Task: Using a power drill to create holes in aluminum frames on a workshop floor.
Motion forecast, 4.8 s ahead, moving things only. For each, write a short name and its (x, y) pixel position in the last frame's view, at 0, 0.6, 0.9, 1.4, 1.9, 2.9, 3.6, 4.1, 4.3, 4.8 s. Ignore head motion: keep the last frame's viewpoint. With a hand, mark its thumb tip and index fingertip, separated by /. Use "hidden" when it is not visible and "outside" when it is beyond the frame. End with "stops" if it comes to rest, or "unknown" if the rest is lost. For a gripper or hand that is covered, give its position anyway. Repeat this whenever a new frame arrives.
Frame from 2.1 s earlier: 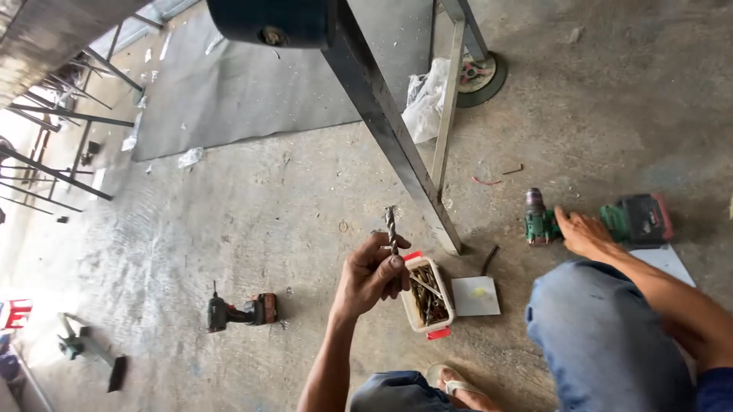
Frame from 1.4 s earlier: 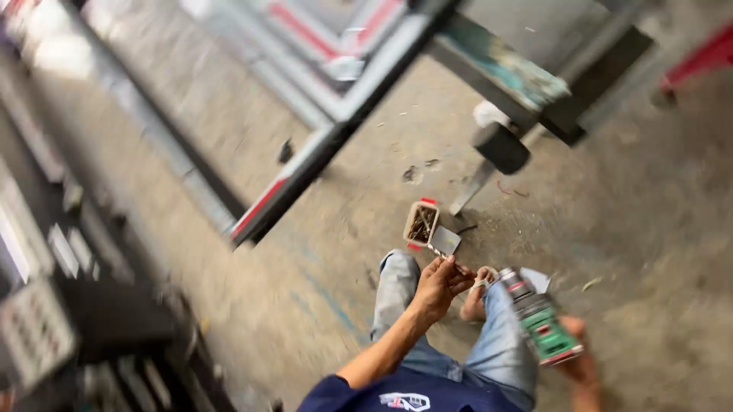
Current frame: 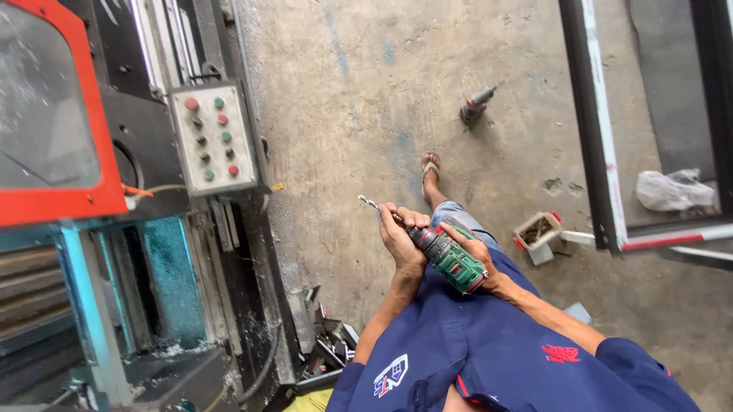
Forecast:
green cordless drill: (451, 260) (372, 16) outside outside outside outside outside outside outside outside
metal twist drill bit: (377, 207) outside outside outside outside outside outside outside outside outside
left hand: (381, 205)/(395, 209) outside outside outside outside outside outside outside outside outside
right hand: (446, 259)/(445, 219) (365, 12)/outside outside outside outside outside outside outside outside outside

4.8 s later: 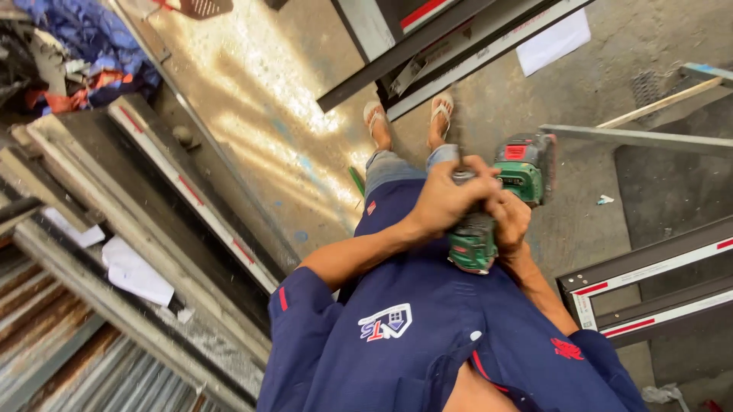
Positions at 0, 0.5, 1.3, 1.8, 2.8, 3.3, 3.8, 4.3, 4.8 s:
green cordless drill: (473, 231) (617, 187) outside outside hidden hidden hidden hidden hidden
metal twist drill bit: (459, 128) (638, 57) outside outside hidden hidden hidden hidden hidden
left hand: (503, 190)/(498, 190) (463, 98)/(481, 88) outside outside outside outside outside outside outside
right hand: (476, 205)/(471, 205) (612, 180)/(596, 177) outside outside unknown

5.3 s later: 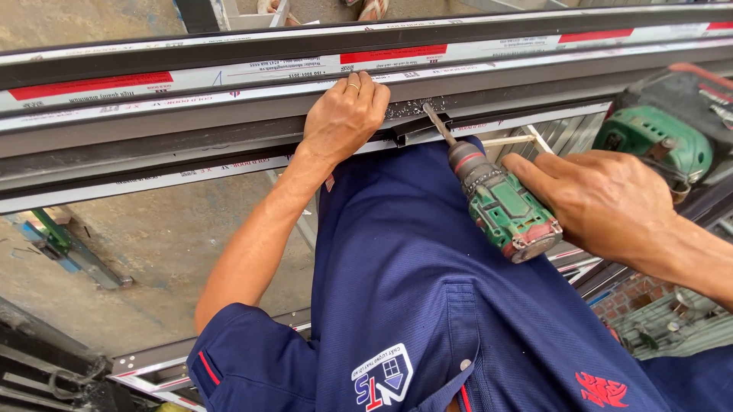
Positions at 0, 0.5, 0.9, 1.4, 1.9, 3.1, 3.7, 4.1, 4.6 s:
green cordless drill: (507, 209) (525, 207) (515, 210) (506, 207) (503, 208) (501, 204) (501, 203) (501, 205) (495, 200)
metal twist drill bit: (439, 124) (441, 125) (435, 120) (430, 117) stops
right hand: (570, 195)/(517, 164) (559, 210)/(520, 162) (562, 184)/(516, 161) (548, 177)/(512, 157) (549, 169)/(511, 155) (550, 163)/(512, 152) (548, 161)/(509, 149) (550, 163)/(505, 151) (547, 156)/(497, 142)

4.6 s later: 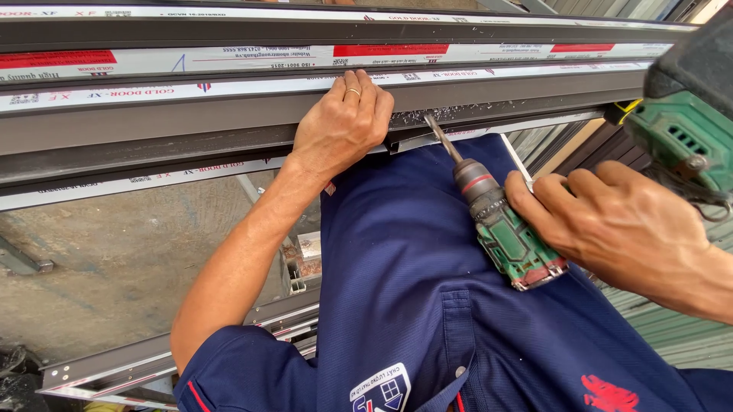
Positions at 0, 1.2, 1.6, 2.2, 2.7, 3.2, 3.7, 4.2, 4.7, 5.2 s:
green cordless drill: (513, 238) (511, 252) (505, 248) (493, 258) (482, 261) (475, 261) (465, 263) (452, 265) (442, 266) (442, 246)
metal twist drill bit: (443, 137) (417, 153) (412, 147) (406, 147) (401, 146) (397, 147) (388, 147) (378, 148) (371, 149) (365, 146)
left hand: (372, 91)/(370, 92) (353, 93)/(355, 80) (347, 98)/(353, 93) (346, 98)/(346, 92) (345, 99)/(341, 91) (343, 96)/(338, 92) (338, 96)/(337, 89) (338, 96)/(336, 90) (336, 95)/(332, 91) (328, 101)/(325, 93)
right hand: (571, 199)/(520, 179) (532, 272)/(505, 200) (521, 253)/(497, 198) (531, 258)/(487, 204) (522, 256)/(482, 210) (528, 237)/(480, 203) (516, 223)/(474, 201) (514, 211)/(463, 198) (500, 213)/(453, 198) (493, 202)/(440, 180)

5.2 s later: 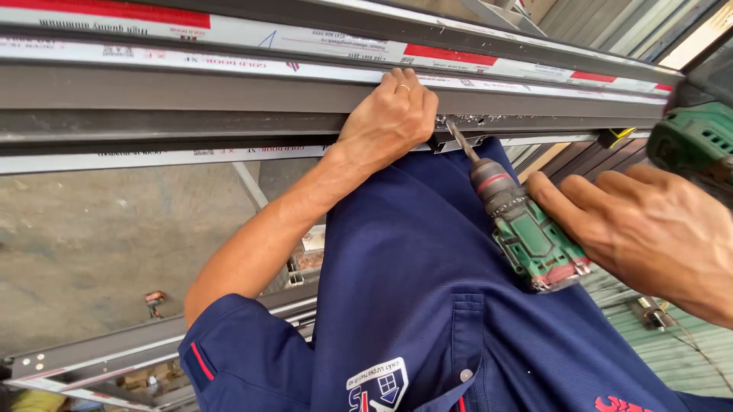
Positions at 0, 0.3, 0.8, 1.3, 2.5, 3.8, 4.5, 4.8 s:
green cordless drill: (533, 237) (565, 273) (570, 310) (414, 297) (508, 244) (660, 199) (686, 181) (674, 196)
metal twist drill bit: (462, 140) (479, 164) (516, 233) (423, 229) (553, 178) (672, 114) (688, 111) (682, 138)
left hand: (420, 94)/(416, 86) (420, 94)/(417, 94) (388, 147)/(421, 113) (301, 122)/(282, 54) (563, 105)/(587, 66) (671, 90)/(677, 68) (688, 137)/(690, 130) (638, 196)/(637, 182)
right hand: (588, 200)/(540, 177) (573, 283)/(561, 211) (562, 318)/(553, 280) (404, 304)/(422, 276) (493, 257)/(515, 232) (652, 208)/(652, 181) (683, 194)/(680, 159) (669, 213)/(666, 180)

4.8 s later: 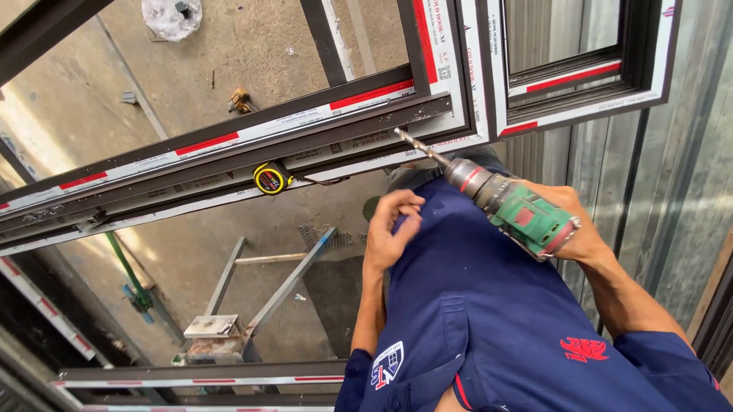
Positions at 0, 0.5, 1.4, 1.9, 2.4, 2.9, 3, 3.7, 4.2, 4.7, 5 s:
green cordless drill: (526, 214) (448, 282) (526, 181) (519, 162) (453, 157) (438, 152) (436, 153) (445, 160) (444, 155) (432, 146) (428, 144)
metal twist drill bit: (421, 148) (371, 217) (442, 125) (440, 120) (411, 109) (414, 108) (414, 109) (421, 113) (415, 108) (402, 101) (399, 99)
left hand: (413, 225)/(418, 209) (323, 232)/(325, 219) (340, 77)/(336, 79) (339, 70)/(332, 70) (332, 71)/(334, 68) (332, 67)/(334, 58) (330, 66)/(334, 57) (335, 69)/(337, 61) (344, 64)/(339, 62) (346, 69)/(337, 63) (346, 70)/(337, 63)
right hand: (518, 241)/(506, 196) (431, 293)/(437, 265) (520, 191)/(509, 157) (504, 180)/(506, 166) (450, 163)/(449, 134) (441, 150)/(444, 122) (441, 152)/(443, 119) (473, 142)/(451, 118) (482, 123)/(451, 113) (469, 105)/(440, 101) (464, 103)/(437, 100)

